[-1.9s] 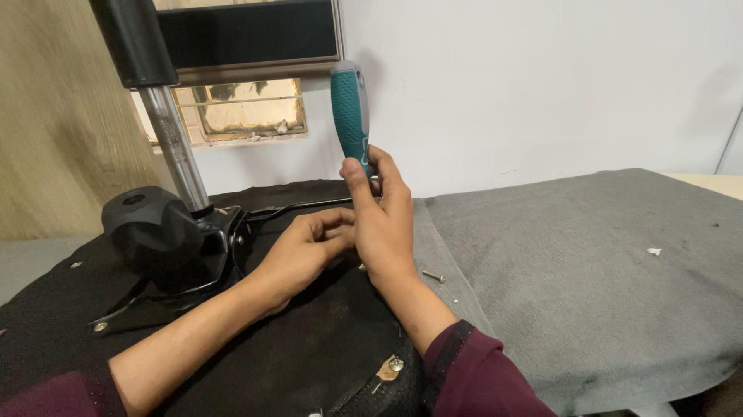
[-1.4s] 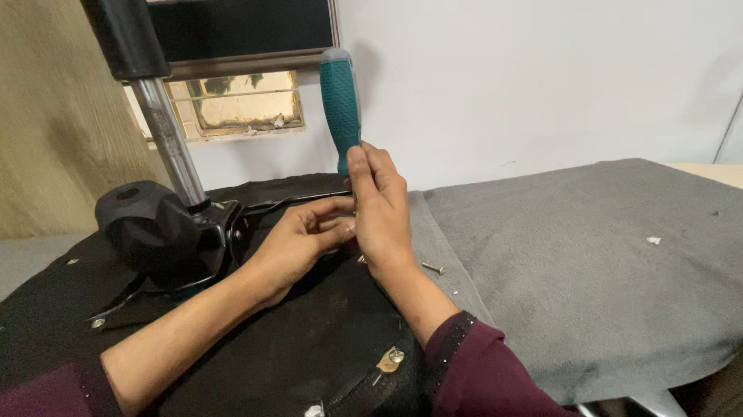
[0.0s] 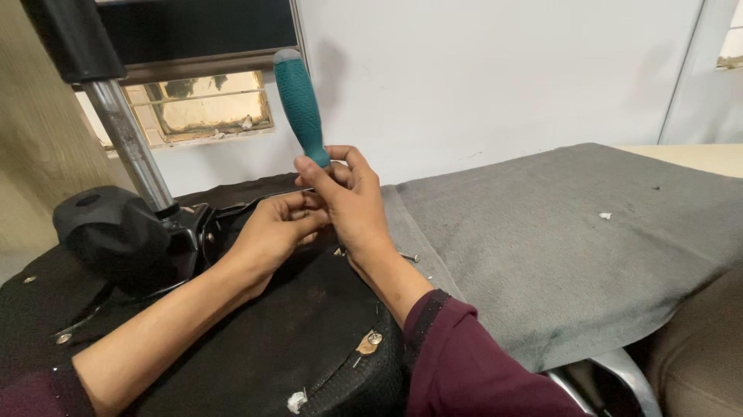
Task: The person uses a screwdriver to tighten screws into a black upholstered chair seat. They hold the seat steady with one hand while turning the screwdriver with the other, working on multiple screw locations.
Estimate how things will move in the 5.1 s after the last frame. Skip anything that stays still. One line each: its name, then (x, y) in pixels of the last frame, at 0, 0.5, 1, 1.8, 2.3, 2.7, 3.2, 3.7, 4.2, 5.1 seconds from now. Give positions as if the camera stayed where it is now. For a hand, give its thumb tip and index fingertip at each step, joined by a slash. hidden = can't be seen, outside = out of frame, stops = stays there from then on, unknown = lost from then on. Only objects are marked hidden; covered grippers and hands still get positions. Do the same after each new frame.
teal and grey screwdriver: (304, 120) (312, 121) (307, 116) (311, 116) (302, 111) (312, 112) (335, 116) (319, 115) (326, 117) (310, 120)
left hand: (329, 213)/(339, 213) (325, 214)/(336, 211) (327, 217)/(330, 213) (326, 211)/(334, 198) (326, 212)/(330, 212) (326, 215)/(333, 211) (328, 226)/(336, 223) (333, 226)/(336, 223) (329, 221)/(338, 215) (328, 220)/(339, 209)
right hand: (305, 164)/(314, 158) (307, 158)/(317, 151) (312, 156)/(310, 151) (306, 151)/(310, 145) (298, 146)/(297, 140) (305, 145)/(308, 138) (316, 146)/(325, 137) (310, 131)/(306, 146) (311, 139)/(322, 132) (300, 139)/(303, 132)

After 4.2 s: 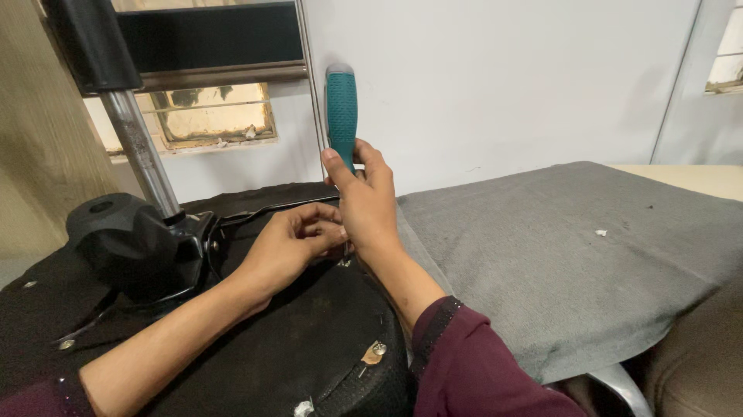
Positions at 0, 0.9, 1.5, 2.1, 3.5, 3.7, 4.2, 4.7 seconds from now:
teal and grey screwdriver: (341, 130) (326, 133) (325, 128) (310, 137) (339, 139) (329, 139) (329, 138) (313, 135)
right hand: (327, 151)/(336, 144) (317, 151)/(318, 144) (322, 140)/(316, 154) (312, 158)/(312, 160) (311, 157)/(315, 147) (313, 164)/(320, 159) (318, 155)/(326, 147) (314, 159)/(315, 154)

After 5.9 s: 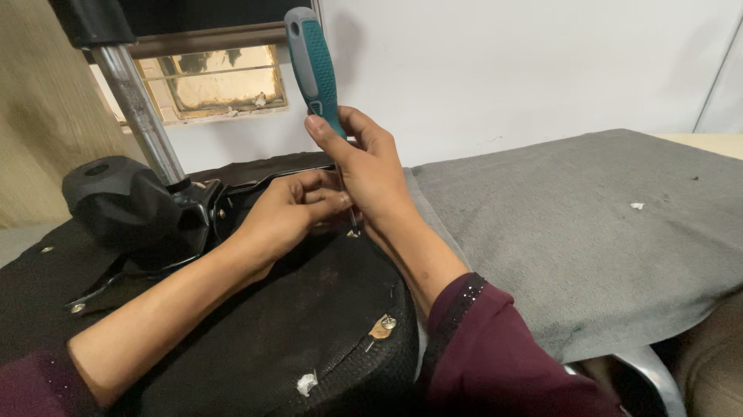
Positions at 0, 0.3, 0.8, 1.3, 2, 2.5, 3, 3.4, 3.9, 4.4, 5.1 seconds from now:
teal and grey screwdriver: (320, 95) (325, 97) (328, 85) (345, 88) (329, 97) (320, 98) (323, 93) (323, 94) (321, 96) (344, 94) (328, 94)
left hand: (343, 196)/(353, 191) (348, 199)/(352, 206) (347, 196)/(358, 195) (347, 192)/(357, 191) (342, 194)/(357, 187) (343, 197)/(355, 190) (343, 195)/(358, 189) (343, 196)/(355, 193) stops
right hand: (316, 120)/(312, 118) (335, 107)/(321, 114) (337, 108)/(317, 124) (327, 115)/(322, 115) (330, 120)/(316, 124) (332, 104)/(320, 112) (328, 112)/(313, 122) (325, 117)/(318, 130) (332, 112)/(324, 110) (345, 109)/(337, 110) (330, 110)/(321, 126)

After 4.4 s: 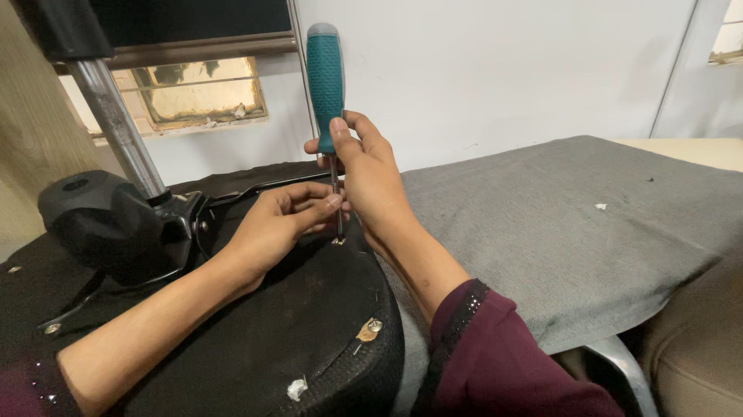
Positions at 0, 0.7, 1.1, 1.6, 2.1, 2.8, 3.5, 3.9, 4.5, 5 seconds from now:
teal and grey screwdriver: (327, 104) (312, 104) (312, 105) (314, 104) (320, 102) (314, 102) (319, 102) (321, 97) (300, 103) (313, 99)
right hand: (330, 119)/(321, 120) (314, 120)/(306, 135) (319, 123)/(308, 132) (325, 120)/(312, 120) (317, 121)/(319, 120) (304, 134)/(325, 133) (306, 134)/(333, 129) (329, 133)/(334, 121) (319, 132)/(321, 130) (314, 130)/(323, 126)

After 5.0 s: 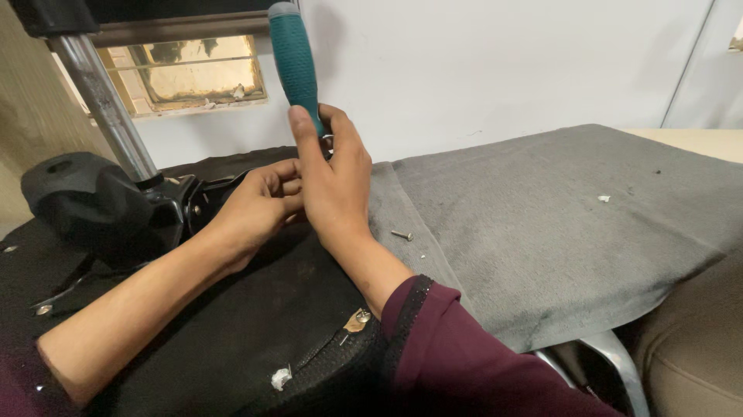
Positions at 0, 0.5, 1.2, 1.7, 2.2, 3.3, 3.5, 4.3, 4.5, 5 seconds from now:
teal and grey screwdriver: (298, 81) (293, 82) (269, 86) (296, 77) (304, 75) (271, 83) (285, 80) (297, 81) (299, 75) (307, 75)
left hand: (316, 195)/(328, 177) (318, 196)/(332, 182) (310, 191)/(324, 177) (316, 185)/(330, 175) (314, 190)/(328, 174) (312, 181)/(322, 171) (312, 181)/(324, 168) (309, 176)/(324, 168) (311, 176)/(323, 164) (317, 183)/(329, 165)
right hand: (299, 114)/(310, 110) (287, 121)/(307, 115) (301, 116)/(300, 108) (305, 116)/(305, 107) (292, 116)/(311, 105) (293, 113)/(299, 101) (283, 119)/(298, 115) (286, 116)/(307, 107) (289, 115)/(308, 102) (295, 109)/(310, 102)

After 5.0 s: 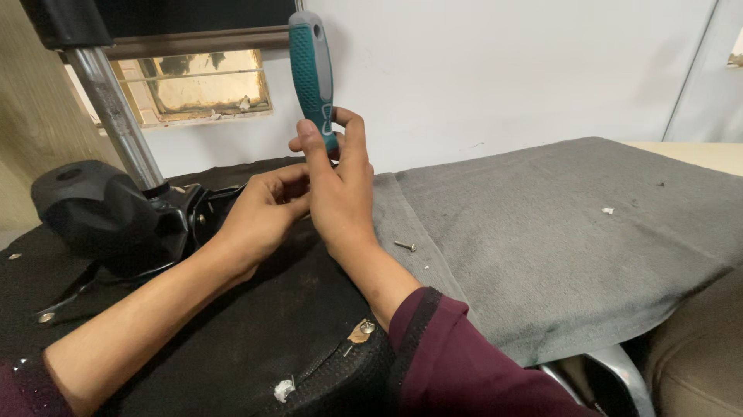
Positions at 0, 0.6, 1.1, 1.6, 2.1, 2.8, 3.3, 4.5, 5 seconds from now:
teal and grey screwdriver: (315, 88) (293, 90) (289, 96) (304, 92) (306, 89) (300, 90) (311, 88) (297, 88) (304, 89)
left hand: (322, 194)/(335, 176) (317, 194)/(325, 187) (313, 194)/(327, 187) (315, 192)/(329, 179) (317, 191)/(328, 176) (319, 188)/(334, 179) (317, 194)/(331, 184) (321, 188)/(326, 183) (319, 192)/(330, 177)
right hand: (303, 122)/(317, 114) (297, 127)/(308, 119) (285, 135)/(304, 124) (290, 132)/(312, 120) (288, 130)/(312, 113) (300, 125)/(309, 114) (303, 117)/(312, 113) (306, 121)/(314, 108) (294, 129)/(314, 116)

